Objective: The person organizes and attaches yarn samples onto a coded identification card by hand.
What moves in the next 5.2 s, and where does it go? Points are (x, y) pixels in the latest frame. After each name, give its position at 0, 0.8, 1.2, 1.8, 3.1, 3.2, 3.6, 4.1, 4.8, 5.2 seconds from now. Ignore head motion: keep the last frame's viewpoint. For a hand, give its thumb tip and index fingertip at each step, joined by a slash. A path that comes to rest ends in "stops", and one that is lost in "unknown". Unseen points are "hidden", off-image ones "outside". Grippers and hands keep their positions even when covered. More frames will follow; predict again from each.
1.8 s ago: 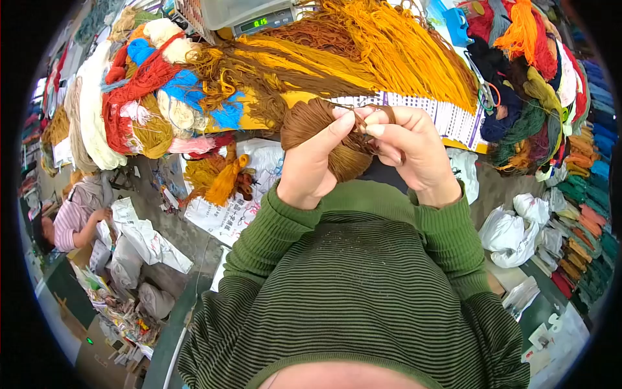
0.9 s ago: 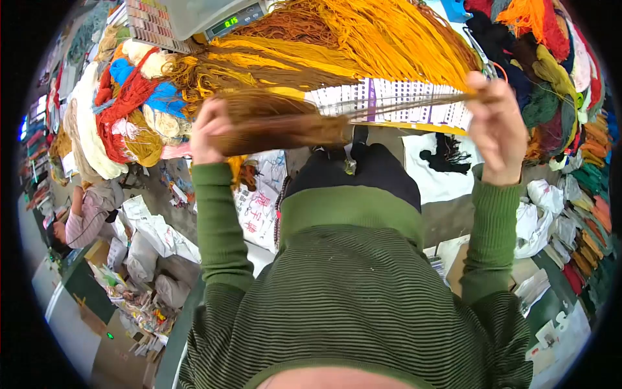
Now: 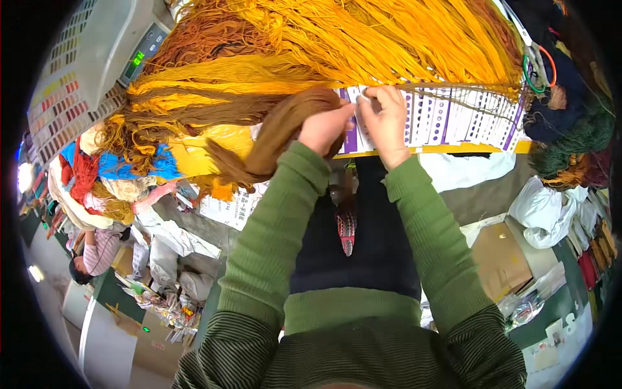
large brown yarn hank: (292, 119) (289, 103) (292, 108) (160, 165) (142, 352) (140, 351) (147, 348) (147, 355) (148, 351) (149, 350)
thin bunch of brown yarn strands: (428, 89) (420, 88) (415, 91) (231, 108) hidden hidden hidden hidden hidden hidden
white and purple punched card: (358, 122) (354, 119) (347, 122) (342, 125) hidden hidden hidden hidden hidden hidden
left hand: (351, 105)/(350, 107) (322, 98)/(324, 100) (321, 106)/(332, 106) (109, 136)/(112, 146) (133, 356)/(140, 363) (127, 355)/(140, 362) (126, 346)/(144, 352) (146, 363)/(151, 369) (143, 355)/(147, 360) (144, 355)/(152, 363)
right hand: (366, 99)/(370, 94) (351, 120)/(354, 98) (355, 113)/(355, 98) (335, 114)/(344, 89) (155, 378)/(153, 371) (154, 376)/(149, 368) (161, 371)/(159, 365) (162, 383)/(160, 378) (158, 373)/(154, 364) (159, 373)/(153, 363)

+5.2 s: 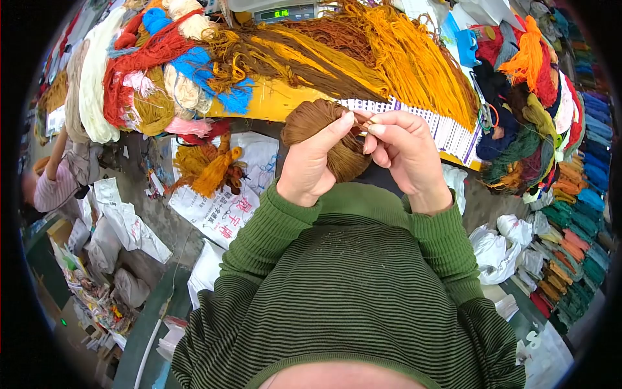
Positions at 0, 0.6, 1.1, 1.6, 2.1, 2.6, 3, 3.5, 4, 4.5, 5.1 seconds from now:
large brown yarn hank: (321, 132) (337, 146) (331, 146) (326, 147) (330, 136) (341, 124) (361, 105) (286, 108) (374, 102) (384, 98) (390, 96)
thin bunch of brown yarn strands: hidden hidden (391, 133) (384, 128) (388, 120) (403, 119) (445, 129) (441, 113) (439, 107) (437, 106) (432, 109)
left hand: (343, 116)/(368, 117) (332, 110)/(377, 117) (356, 133)/(375, 131) (347, 129)/(369, 128) (350, 118)/(371, 118) (356, 107)/(364, 125) (356, 80)/(356, 89) (269, 76)/(280, 74) (401, 109)/(399, 111) (401, 105)/(400, 109) (401, 101)/(404, 104)
right hand: (377, 124)/(364, 120) (384, 140)/(373, 135) (387, 144)/(378, 145) (380, 140)/(374, 142) (386, 128)/(380, 131) (407, 129)/(401, 132) (478, 131)/(475, 135) (512, 129)/(511, 126) (410, 110)/(412, 108) (405, 114)/(408, 105) (406, 112)/(408, 105)

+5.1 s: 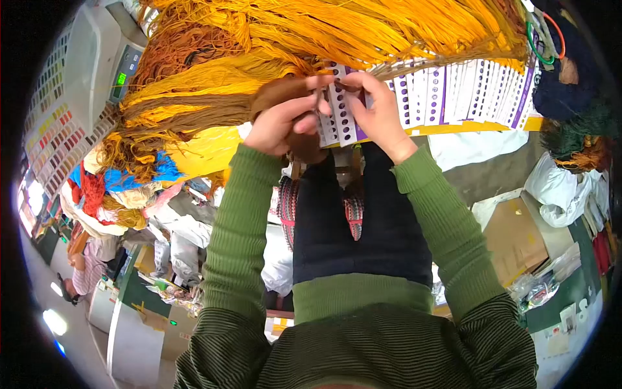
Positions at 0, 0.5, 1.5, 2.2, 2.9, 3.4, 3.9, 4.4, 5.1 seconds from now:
large brown yarn hank: (284, 102) (200, 154) (153, 332) (150, 355) (157, 349) (159, 350) (162, 349) stops
thin bunch of brown yarn strands: (408, 68) (261, 106) hidden hidden hidden hidden hidden hidden hidden
left hand: (314, 96)/(329, 92) (181, 123)/(182, 138) (132, 327)/(137, 315) (134, 349)/(139, 360) (138, 349)/(145, 349) (151, 357)/(147, 354) (156, 358)/(160, 357) (152, 349)/(158, 355) (161, 357)/(161, 356)
right hand: (349, 97)/(346, 80) (330, 102)/(335, 72) (161, 336)/(159, 331) (152, 371)/(146, 360) (155, 373)/(154, 366) (164, 364)/(162, 361) (170, 373)/(169, 368) stops

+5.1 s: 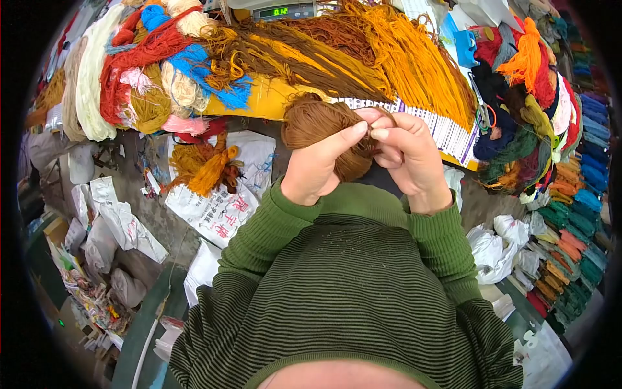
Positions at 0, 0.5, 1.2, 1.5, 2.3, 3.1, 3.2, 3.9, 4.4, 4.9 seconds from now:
large brown yarn hank: (323, 128) (322, 122) (335, 128) (338, 122) (287, 106) (386, 97) (387, 97) (398, 90) (359, 85) (402, 55)
thin bunch of brown yarn strands: (386, 115) (384, 105) (391, 118) (404, 114) (433, 113) (443, 113) (442, 113) (441, 110) (384, 91) hidden
left hand: (353, 122)/(373, 112) (348, 108)/(370, 104) (343, 97)/(374, 101) (360, 112)/(384, 114) (275, 84)/(285, 79) (403, 108)/(402, 109) (404, 108)/(403, 109) (407, 96)/(410, 101) (358, 67)/(357, 73) (387, 1)/(404, 10)
right hand: (381, 129)/(370, 124) (378, 122)/(368, 116) (384, 131)/(372, 122) (406, 125)/(403, 120) (512, 130)/(511, 126) (407, 115)/(411, 106) (407, 116)/(411, 106) (410, 113)/(412, 107) (402, 112)/(407, 102) (408, 122)/(413, 111)

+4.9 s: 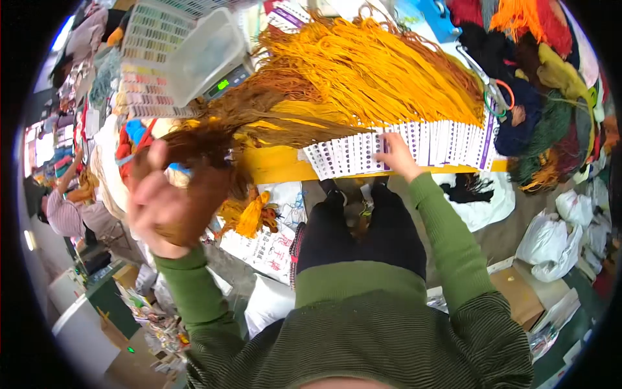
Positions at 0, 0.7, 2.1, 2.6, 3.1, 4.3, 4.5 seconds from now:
large brown yarn hank: (194, 185) (198, 260) (196, 260) (203, 257) (210, 268) (229, 264) (227, 268)
left hand: (137, 176)/(162, 149) (205, 266)/(228, 246) (196, 249)/(216, 248) (205, 248)/(224, 243) (190, 241)/(225, 248) (201, 233)/(242, 236) (199, 235)/(240, 242)
right hand: (375, 155)/(380, 137) (237, 266)/(229, 263) (212, 277)/(209, 272) (220, 274)/(221, 270) (238, 264)/(232, 257) (254, 274)/(254, 270) (256, 275)/(253, 270)

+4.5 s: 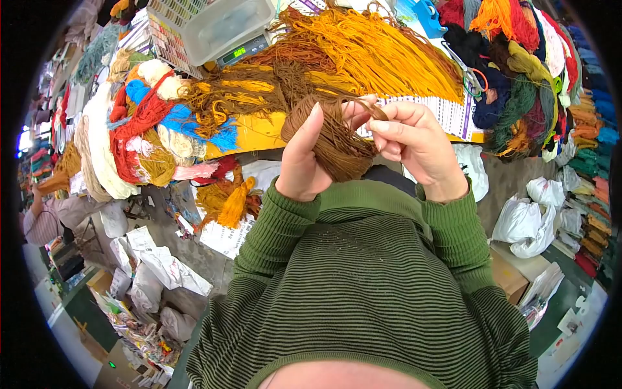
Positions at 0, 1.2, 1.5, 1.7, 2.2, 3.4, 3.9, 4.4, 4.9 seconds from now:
large brown yarn hank: (330, 138) (236, 107) (298, 70) (357, 87) (366, 91) (327, 72) (334, 65) (351, 63) (344, 75)
thin bunch of brown yarn strands: (375, 111) (432, 92) (438, 93) (442, 93) (430, 96) (361, 86) hidden hidden hidden
white and purple punched card: hidden hidden hidden hidden (394, 107) (395, 110) (407, 107) hidden hidden
left hand: (306, 103)/(361, 101) (168, 89)/(169, 91) (282, 53)/(293, 50) (381, 94)/(381, 95) (390, 101)/(390, 102) (322, 73)/(324, 78) (357, 78)/(362, 76) (375, 62)/(388, 59) (361, 70)/(384, 70)
right hand: (381, 123)/(371, 126) (503, 102)/(504, 103) (481, 96)/(478, 93) (412, 98)/(412, 98) (394, 109)/(395, 98) (387, 107)/(391, 95) (400, 105)/(401, 100) (389, 75)/(383, 75) (399, 76)/(393, 76)

